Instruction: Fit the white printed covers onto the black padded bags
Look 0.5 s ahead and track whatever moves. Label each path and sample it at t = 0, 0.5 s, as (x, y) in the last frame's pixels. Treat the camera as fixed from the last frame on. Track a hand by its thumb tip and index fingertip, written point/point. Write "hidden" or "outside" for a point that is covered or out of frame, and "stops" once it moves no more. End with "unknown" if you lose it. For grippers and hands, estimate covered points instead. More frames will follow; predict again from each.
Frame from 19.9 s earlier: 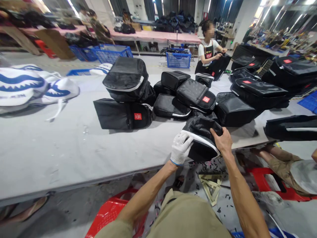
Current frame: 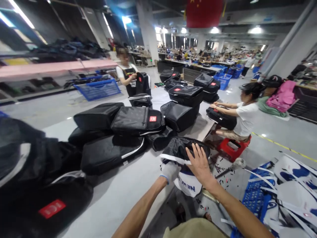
black padded bag with white printed cover: (186, 163) (207, 185)
left hand: (178, 172)/(178, 172) (194, 195)/(196, 195)
right hand: (188, 163)/(187, 149) (228, 177)/(227, 170)

